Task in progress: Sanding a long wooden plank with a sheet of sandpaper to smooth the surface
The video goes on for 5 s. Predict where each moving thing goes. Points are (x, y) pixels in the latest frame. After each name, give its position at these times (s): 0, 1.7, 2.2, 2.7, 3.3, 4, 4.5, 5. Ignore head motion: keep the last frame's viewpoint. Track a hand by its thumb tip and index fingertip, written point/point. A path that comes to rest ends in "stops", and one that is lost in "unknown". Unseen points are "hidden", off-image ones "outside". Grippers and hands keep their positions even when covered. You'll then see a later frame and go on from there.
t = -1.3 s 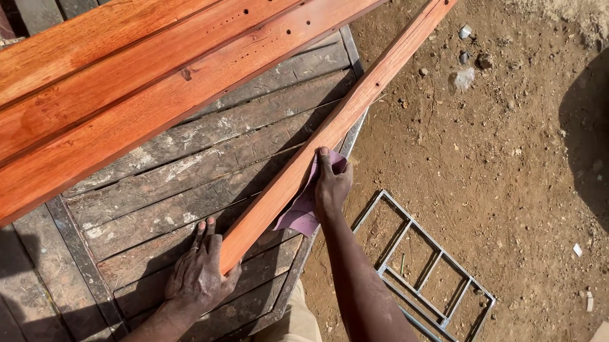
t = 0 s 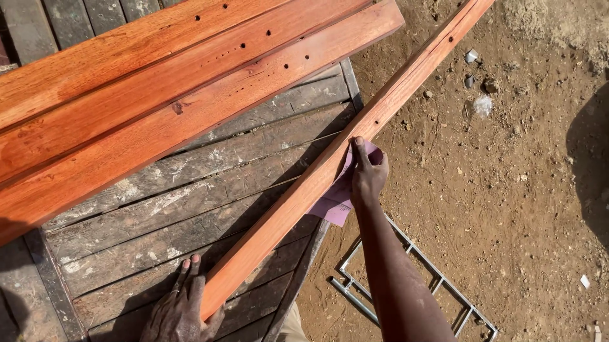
long reddish wooden plank with a cracked end: (245, 255) hidden (248, 253) (194, 265) (82, 336) (86, 335) stops
purple sandpaper sheet: (343, 188) (396, 124) (343, 211) (337, 332) outside outside (268, 281) (391, 213)
right hand: (364, 142)/(388, 149) (399, 71)/(429, 91) (343, 160)/(358, 171) (355, 282)/(352, 285) (325, 329)/(323, 318) outside (351, 304)/(354, 301) (401, 193)/(390, 198)

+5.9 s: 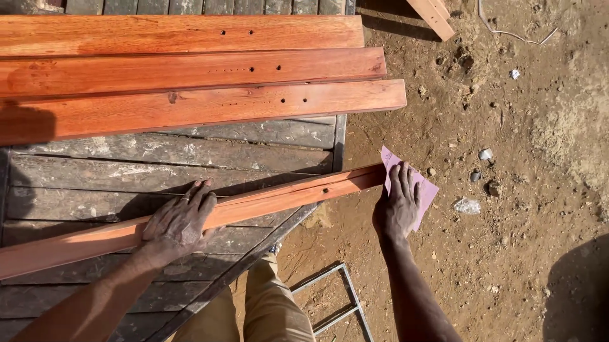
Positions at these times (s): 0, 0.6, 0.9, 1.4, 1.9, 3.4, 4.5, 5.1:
purple sandpaper sheet: (409, 188) (327, 194) (343, 191) (319, 189) (364, 185) (387, 188) (352, 180) (269, 195)
right hand: (377, 190)/(385, 165) (331, 217)/(312, 184) (337, 199)/(325, 169) (310, 215)/(295, 181) (344, 203)/(337, 174) (359, 194)/(372, 169) (328, 190)/(326, 164) (264, 220)/(257, 192)

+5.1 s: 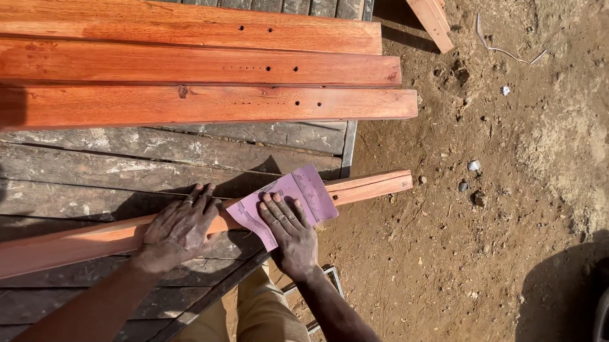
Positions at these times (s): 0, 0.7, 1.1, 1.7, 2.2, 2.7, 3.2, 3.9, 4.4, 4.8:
long reddish wooden plank with a cracked end: (154, 229) (159, 225) (157, 230) (106, 220) (83, 221) (84, 221) (129, 206) (147, 189) (137, 193) (152, 192)
purple sandpaper sheet: (284, 205) (392, 199) (423, 195) (325, 251) (346, 292) (404, 246) (396, 175) (377, 172) (389, 171) (358, 196)
left hand: (218, 236)/(216, 209) (216, 237)/(219, 203) (218, 238)/(216, 203) (222, 213)/(215, 177) (227, 222)/(212, 179) (203, 270)/(199, 232) (274, 189)/(260, 163) (278, 180)/(259, 165) stops
right hand: (276, 231)/(272, 201) (362, 217)/(373, 189) (390, 197)/(398, 179) (331, 271)/(328, 268) (353, 294)/(355, 321) (397, 256)/(392, 264) (352, 192)/(372, 175) (360, 166)/(423, 156) (359, 167)/(366, 153) (354, 179)/(362, 173)

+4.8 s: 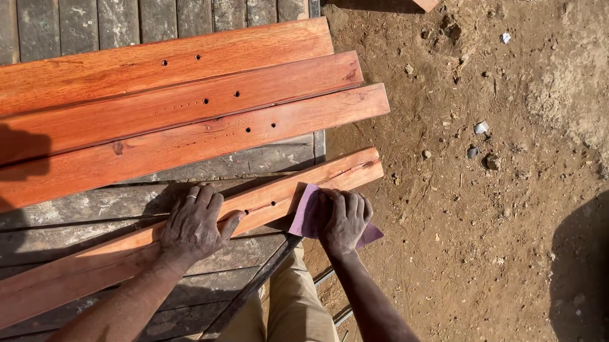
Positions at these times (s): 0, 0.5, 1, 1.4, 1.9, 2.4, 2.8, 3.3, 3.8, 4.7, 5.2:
long reddish wooden plank with a cracked end: (95, 269) (106, 264) (109, 261) (111, 259) (110, 256) (108, 259) (101, 256) (103, 261) (105, 260) (96, 270) (40, 307)
purple sandpaper sheet: (328, 217) (350, 206) (372, 194) (357, 192) (359, 185) (336, 201) (342, 201) (363, 207) (356, 202) (315, 234) (289, 329)
left hand: (241, 216)/(218, 202) (241, 218)/(219, 204) (239, 219)/(220, 204) (240, 217)/(220, 206) (240, 218)/(219, 205) (241, 217)/(220, 203) (239, 217)/(219, 200) (238, 218)/(218, 208) (238, 217)/(218, 205) (239, 216)/(215, 204) (237, 229)/(216, 194)
right hand: (321, 198)/(328, 190) (352, 165)/(367, 173) (373, 152)/(382, 163) (367, 153)/(374, 165) (363, 153)/(371, 165) (347, 160)/(353, 170) (348, 164)/(357, 182) (378, 167)/(389, 187) (369, 167)/(382, 191) (321, 195)/(332, 219) (286, 270)/(297, 290)

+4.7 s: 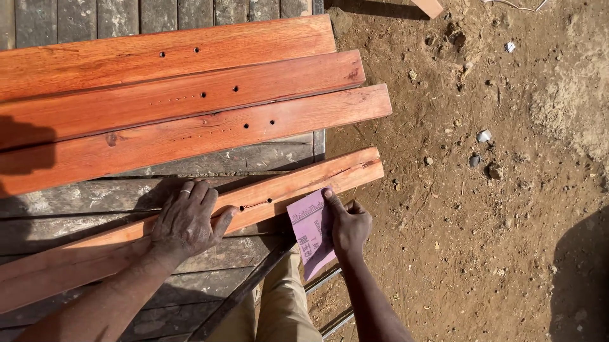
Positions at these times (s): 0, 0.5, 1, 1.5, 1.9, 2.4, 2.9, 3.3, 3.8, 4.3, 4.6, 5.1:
long reddish wooden plank with a cracked end: (86, 258) (37, 284) outside (7, 279) (19, 300) outside outside (73, 323) outside outside outside (78, 334)
purple sandpaper sheet: (313, 232) (282, 329) outside outside outside outside outside outside outside outside outside outside
left hand: (235, 210)/(212, 197) (233, 223)/(212, 187) (165, 319)/(143, 285) (53, 296)/(14, 252) (70, 309)/(27, 279) outside outside (130, 315)/(98, 288) outside outside outside outside
right hand: (321, 192)/(331, 217) (282, 267)/(292, 288) (285, 316)/outside outside outside outside outside outside outside outside outside (197, 314)/(213, 315)

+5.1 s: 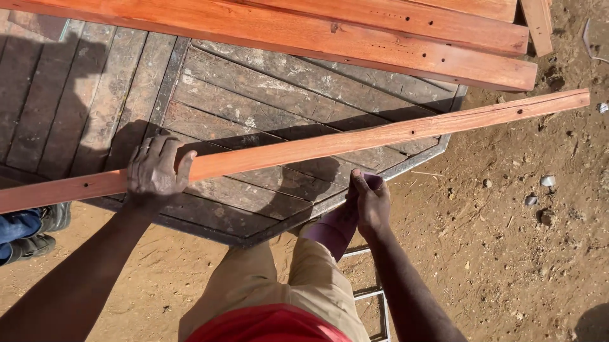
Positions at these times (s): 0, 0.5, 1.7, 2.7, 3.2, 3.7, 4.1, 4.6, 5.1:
long reddish wooden plank with a cracked end: (249, 159) (248, 159) (249, 157) (246, 157) (241, 154) (234, 159) (228, 153) (256, 162) (256, 154)
purple sandpaper sheet: (341, 220) (311, 183) (248, 193) (243, 199) (236, 179) (170, 199) (158, 199) (114, 214) (101, 221)
left hand: (193, 154)/(181, 147) (163, 153)/(144, 156) (165, 154)/(149, 152) (161, 154)/(142, 156) (157, 152)/(141, 156) (143, 144)/(139, 152) (57, 193)/(41, 154) (54, 205)/(44, 173) (54, 202)/(43, 172)
right hand: (354, 169)/(359, 179) (344, 141)/(340, 159) (272, 155)/(277, 171) (254, 157)/(268, 175) (257, 140)/(277, 164) (215, 144)/(243, 172) (193, 147)/(228, 176) (146, 166)/(185, 182) (132, 177)/(166, 197)

